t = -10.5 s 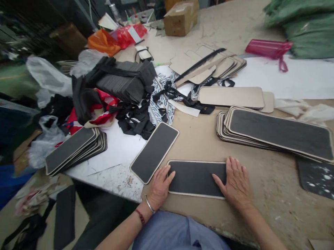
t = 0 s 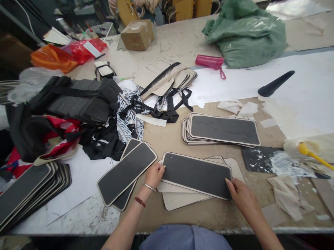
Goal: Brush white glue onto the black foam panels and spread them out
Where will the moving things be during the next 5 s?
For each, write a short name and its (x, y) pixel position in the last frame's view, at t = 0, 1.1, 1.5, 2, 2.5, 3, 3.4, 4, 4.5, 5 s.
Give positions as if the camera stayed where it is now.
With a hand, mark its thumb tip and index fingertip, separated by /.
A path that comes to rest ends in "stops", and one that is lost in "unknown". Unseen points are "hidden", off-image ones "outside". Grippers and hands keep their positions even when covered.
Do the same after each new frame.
black foam panel: (196, 176) (193, 174) (195, 175) (195, 175) (193, 173) (194, 174) (194, 173) (193, 173) (196, 176) (191, 182)
beige backing board: (196, 176) (196, 176) (196, 176) (196, 176) (196, 176) (196, 176) (196, 176) (196, 176) (195, 178) (188, 196)
left hand: (163, 167)/(160, 173) (163, 168)/(162, 174) (162, 168)/(161, 174) (162, 169)/(160, 172) (191, 175)/(190, 160) (193, 176)/(191, 160) (193, 176)/(191, 160) (192, 176)/(190, 159) (163, 167)/(162, 158) (154, 173)/(156, 173)
right hand: (226, 181)/(231, 189) (227, 179)/(228, 186) (225, 179)/(228, 186) (225, 179)/(228, 185) (225, 179)/(227, 184) (225, 180)/(227, 184) (212, 177)/(218, 169) (214, 171)/(223, 159) (223, 174)/(229, 168) unknown

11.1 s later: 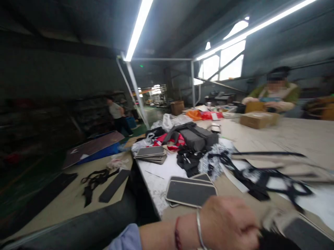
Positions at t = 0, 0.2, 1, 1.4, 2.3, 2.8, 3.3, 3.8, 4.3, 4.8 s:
black foam panel: (274, 241) (326, 247) (259, 221) outside outside outside outside outside outside outside
left hand: (252, 230)/(248, 232) (261, 211)/(261, 221) (208, 184)/(203, 184) (201, 229)/(199, 231) (205, 225)/(201, 230) (204, 226)/(201, 232) (203, 227)/(201, 232) (204, 228)/(200, 227) (208, 226)/(201, 228) (210, 227)/(205, 232)

